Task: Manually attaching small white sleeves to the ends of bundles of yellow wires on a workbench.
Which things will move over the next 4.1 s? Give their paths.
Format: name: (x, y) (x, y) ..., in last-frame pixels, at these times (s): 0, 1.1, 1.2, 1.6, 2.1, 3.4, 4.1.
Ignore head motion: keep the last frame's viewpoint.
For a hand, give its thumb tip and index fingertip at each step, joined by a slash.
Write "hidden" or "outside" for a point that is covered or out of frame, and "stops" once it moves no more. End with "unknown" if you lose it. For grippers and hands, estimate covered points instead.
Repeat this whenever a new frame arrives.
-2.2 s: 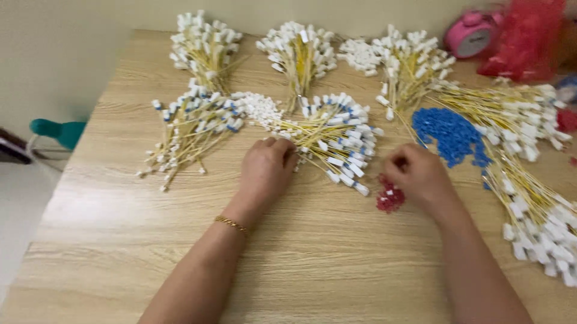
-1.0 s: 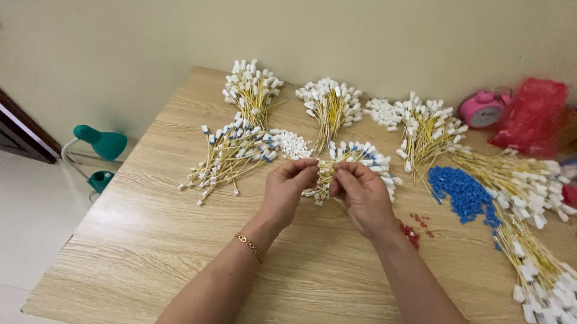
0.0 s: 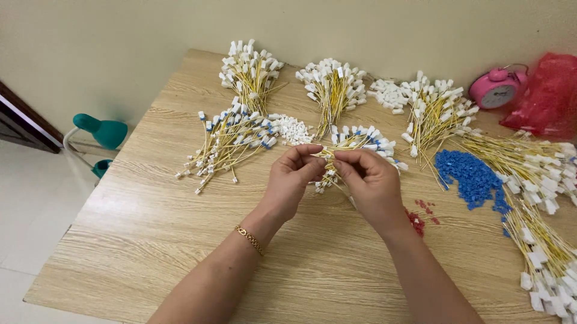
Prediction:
left hand: (320, 161)/(320, 150) (321, 165)/(322, 148) (322, 164)/(322, 148) (323, 165)/(324, 150) (327, 169)/(330, 152) (330, 182)/(325, 178) (321, 173)/(317, 170)
right hand: (338, 164)/(336, 157) (334, 170)/(333, 163) (335, 170)/(333, 164) (333, 172)/(330, 165) (338, 173)/(333, 166) (421, 193)/(426, 195) (407, 188)/(407, 180)

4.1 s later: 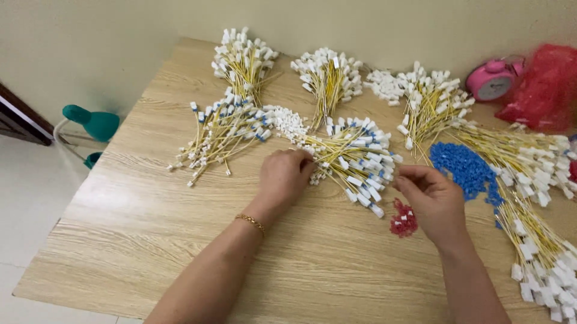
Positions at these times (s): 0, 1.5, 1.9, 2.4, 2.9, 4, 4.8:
yellow wire with white connectors: (311, 155) (327, 164) (328, 165) (301, 137) (224, 127) hidden hidden
left hand: (315, 165)/(311, 162) (323, 163)/(323, 146) (321, 162)/(322, 144) (301, 142)/(300, 127) (222, 121)/(222, 119) (326, 154)/(324, 149) (319, 157)/(324, 150)
right hand: (401, 180)/(401, 172) (331, 167)/(331, 161) (334, 168)/(330, 162) (348, 158)/(341, 147) (424, 193)/(426, 191) (409, 178)/(407, 174) (343, 156)/(340, 151)

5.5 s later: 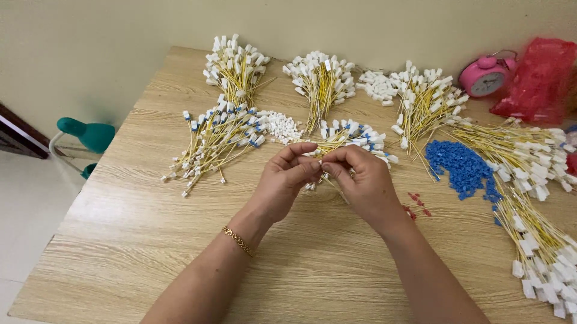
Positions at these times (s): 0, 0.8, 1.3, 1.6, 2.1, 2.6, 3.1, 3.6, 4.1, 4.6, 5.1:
yellow wire with white connectors: (320, 163) (324, 168) (211, 121) (202, 124) hidden hidden hidden hidden hidden hidden hidden
yellow wire with white connectors: hidden hidden hidden hidden hidden (311, 157) (312, 152) (318, 152) (319, 163) (318, 165) (320, 168)
left hand: (314, 164)/(313, 148) (320, 169)/(321, 153) (210, 116)/(207, 106) (202, 121)/(202, 117) (315, 168)/(306, 160) (309, 164)/(307, 162) (304, 157)/(307, 151) (309, 160)/(312, 151) (314, 164)/(313, 147) (313, 166)/(315, 145) (316, 170)/(318, 153)
right hand: (327, 166)/(327, 161) (329, 169)/(326, 164) (413, 172)/(414, 168) (414, 195)/(419, 195) (409, 191)/(416, 192) (411, 173)/(405, 168) (333, 164)/(327, 155) (330, 159)/(327, 153) (325, 167)/(323, 159) (325, 169)/(323, 165) (327, 172)/(324, 167)

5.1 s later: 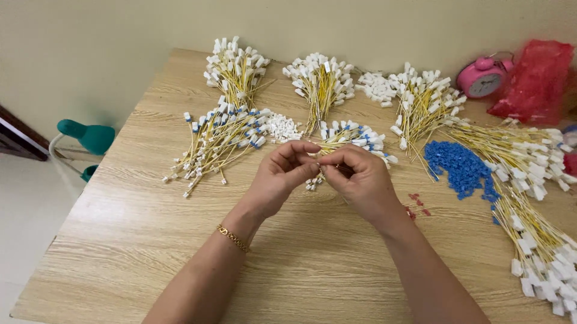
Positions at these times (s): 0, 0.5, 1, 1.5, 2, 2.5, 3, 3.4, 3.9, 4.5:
yellow wire with white connectors: hidden hidden hidden (297, 139) (296, 139) (303, 158) (305, 155) (317, 163) (317, 166) (318, 168)
left hand: (314, 167)/(316, 150) (205, 114)/(204, 108) (261, 144)/(263, 134) (296, 158)/(297, 130) (291, 140)/(292, 135) (301, 163)/(299, 157) (298, 159)/(302, 154) (309, 167)/(306, 151) (309, 169)/(308, 154) (312, 171)/(313, 154)
right hand: (325, 168)/(322, 164) (411, 188)/(412, 186) (404, 192)/(411, 192) (423, 187)/(430, 186) (417, 182)/(416, 178) (421, 181)/(415, 179) (357, 165)/(354, 156) (325, 167)/(323, 158) (322, 172)/(320, 166) (322, 173)/(321, 168)

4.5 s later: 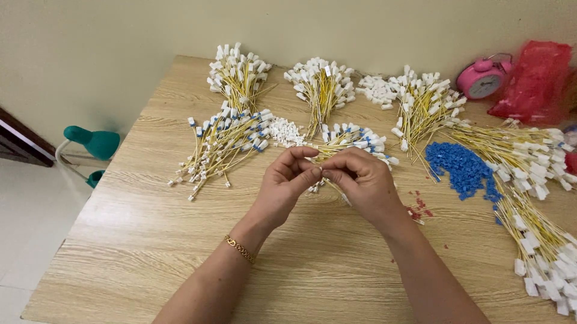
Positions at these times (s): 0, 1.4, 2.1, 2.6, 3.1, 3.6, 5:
yellow wire with white connectors: (417, 221) (417, 221) (417, 221) (453, 208) (496, 175) (346, 162) (358, 182)
left hand: (316, 171)/(316, 154) (219, 139)/(221, 126) (373, 201)/(371, 194) (429, 211)/(419, 210) (421, 166)/(422, 161) (326, 162)/(328, 156) (341, 186)/(344, 170)
right hand: (326, 173)/(324, 168) (463, 241)/(465, 235) (459, 233)/(466, 233) (456, 231)/(457, 223) (466, 227)/(464, 223) (373, 186)/(373, 173) (348, 189)/(346, 182)

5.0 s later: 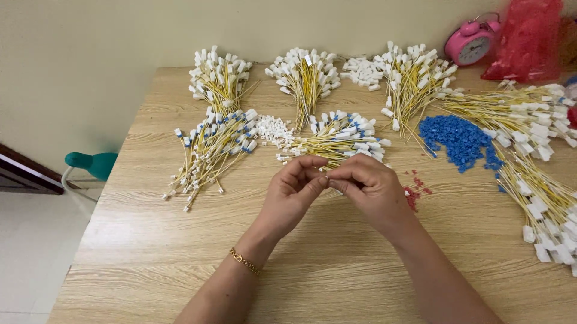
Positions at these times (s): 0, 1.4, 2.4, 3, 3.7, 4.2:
yellow wire with white connectors: hidden hidden (296, 155) (320, 173) (325, 182) (325, 185)
left hand: (325, 180)/(326, 163) (203, 159)/(197, 149) (295, 159)/(294, 152) (306, 169)/(310, 164) (319, 183)/(319, 167) (320, 187)/(319, 165)
right hand: (332, 183)/(329, 176) (391, 249)/(390, 242) (374, 207)/(367, 201) (331, 180)/(329, 172) (330, 188)/(332, 181) (336, 189)/(332, 184)

